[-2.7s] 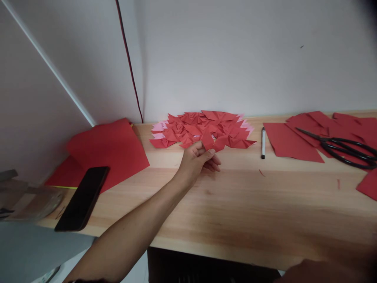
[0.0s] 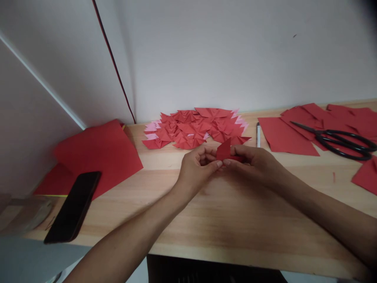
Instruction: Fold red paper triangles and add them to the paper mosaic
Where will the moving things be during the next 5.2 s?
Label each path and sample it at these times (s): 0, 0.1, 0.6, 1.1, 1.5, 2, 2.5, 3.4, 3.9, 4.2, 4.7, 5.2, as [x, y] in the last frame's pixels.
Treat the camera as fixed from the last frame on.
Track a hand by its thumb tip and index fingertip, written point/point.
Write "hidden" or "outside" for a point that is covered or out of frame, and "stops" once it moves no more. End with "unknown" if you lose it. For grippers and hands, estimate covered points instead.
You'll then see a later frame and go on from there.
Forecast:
folded red paper piece: [226, 152] [224, 153] [224, 152] [227, 150] [227, 157] [228, 161] [226, 156] [234, 158] [232, 162] [231, 160] [232, 151] [235, 157]
left hand: [225, 163]/[220, 156] [225, 164]/[220, 155] [221, 160]/[215, 154] [219, 157]/[213, 154] [219, 159]/[217, 156] [222, 164]/[223, 158] [219, 157]/[213, 149] [236, 171]/[225, 175] [242, 175]/[229, 181] [239, 173]/[228, 182] [233, 161]/[226, 170] [241, 170]/[234, 176]
right hand: [224, 163]/[227, 165] [223, 163]/[228, 166] [228, 150]/[227, 150] unknown

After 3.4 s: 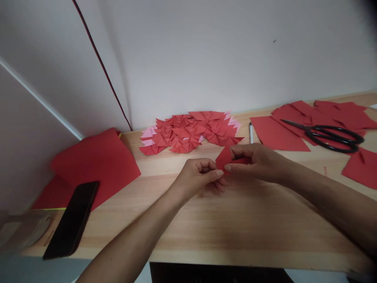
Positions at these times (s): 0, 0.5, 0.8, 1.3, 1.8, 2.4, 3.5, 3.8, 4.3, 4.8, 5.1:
folded red paper piece: [227, 160] [226, 163] [225, 161] [225, 152] [228, 158] [227, 159] [226, 159] [226, 163] [222, 171] [221, 158] [218, 154]
left hand: [230, 172]/[220, 176] [236, 176]/[225, 182] [233, 174]/[224, 183] [226, 163]/[222, 171] [234, 171]/[229, 177] [232, 169]/[227, 178] [226, 168]/[223, 176] [225, 166]/[225, 180] [216, 156]/[212, 171] [233, 168]/[228, 177] [227, 165]/[224, 172]
right hand: [225, 169]/[226, 171] [221, 173]/[225, 175] [221, 169]/[225, 173] [220, 163]/[232, 176] [223, 164]/[230, 181] [226, 147]/[232, 170] [221, 165]/[226, 170] [222, 166]/[228, 171] [218, 174]/[227, 178] [223, 152]/[230, 167] [220, 165]/[222, 165]

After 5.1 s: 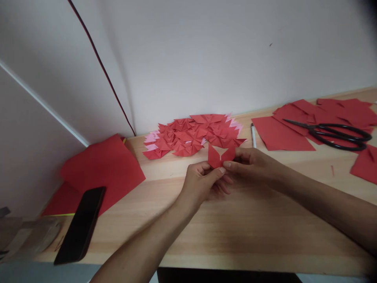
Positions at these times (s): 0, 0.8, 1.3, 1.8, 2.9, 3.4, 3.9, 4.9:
folded red paper piece: [221, 157] [220, 158] [214, 153] [217, 157] [215, 154] [216, 154] [218, 154] [216, 151]
left hand: [230, 168]/[227, 175] [229, 167]/[228, 174] [221, 163]/[221, 169] [225, 165]/[226, 174] [222, 162]/[223, 170] [222, 162]/[223, 170] [221, 161]/[221, 170] [211, 156]/[211, 162]
right hand: [223, 167]/[225, 168] [225, 155]/[232, 168] [232, 146]/[228, 145] [226, 157]/[226, 157] [230, 150]/[224, 145] [228, 153]/[226, 150] [226, 157]/[233, 164] [222, 165]/[225, 168]

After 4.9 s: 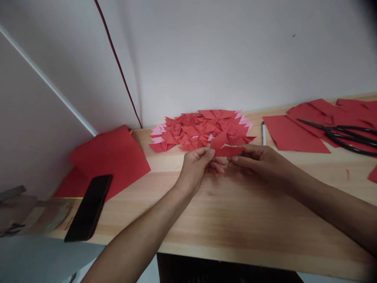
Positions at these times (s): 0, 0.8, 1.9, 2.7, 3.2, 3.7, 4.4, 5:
folded red paper piece: [224, 146] [222, 152] [227, 144] [230, 139] [227, 129] [218, 132] [223, 135] [218, 133]
left hand: [219, 150]/[217, 157] [217, 151]/[213, 160] [230, 154]/[218, 158] [242, 153]/[229, 155] [238, 134]/[225, 143] [225, 141]/[218, 147] [227, 144]/[224, 149] [225, 140]/[222, 146]
right hand: [229, 160]/[231, 164] [230, 161]/[230, 172] [230, 155]/[236, 161] [237, 145]/[241, 154] [233, 137]/[233, 139] [220, 139]/[221, 143] [225, 143]/[226, 147] [227, 138]/[224, 140]

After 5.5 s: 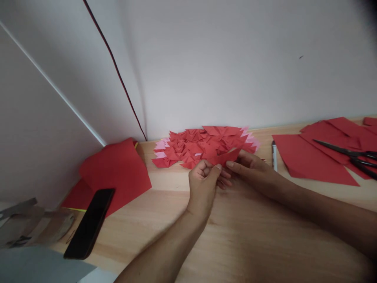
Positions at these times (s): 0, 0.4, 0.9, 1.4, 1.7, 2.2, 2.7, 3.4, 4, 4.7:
folded red paper piece: [221, 156] [221, 156] [219, 155] [216, 154] [218, 155] [218, 155] [225, 163] [228, 164] stops
left hand: [223, 163]/[217, 171] [223, 164]/[217, 173] [222, 162]/[215, 169] [219, 161]/[213, 169] [216, 161]/[211, 161] [214, 160]/[209, 159] [216, 161]/[213, 159] [223, 167]/[217, 158] [220, 166]/[220, 163] [219, 166]/[220, 165]
right hand: [226, 162]/[227, 166] [225, 161]/[227, 165] [227, 158]/[228, 155] [229, 156]/[229, 150] [227, 164]/[226, 154] [229, 163]/[227, 157] [230, 161]/[221, 158] [235, 165]/[227, 165] [228, 166]/[226, 167] [230, 166]/[226, 167]

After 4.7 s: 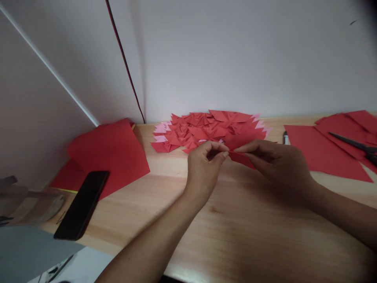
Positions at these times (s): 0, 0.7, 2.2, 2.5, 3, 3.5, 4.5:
left hand: [228, 153]/[230, 152] [226, 152]/[228, 155] [229, 155]/[228, 152] [228, 155]/[228, 154] [229, 152]/[228, 153] [228, 152]/[224, 151] [233, 156]/[235, 161]
right hand: [240, 153]/[235, 155] [240, 149]/[231, 154] [239, 149]/[240, 153] [238, 149]/[241, 155] [239, 147]/[242, 156] [239, 146]/[246, 161] [233, 155]/[234, 156]

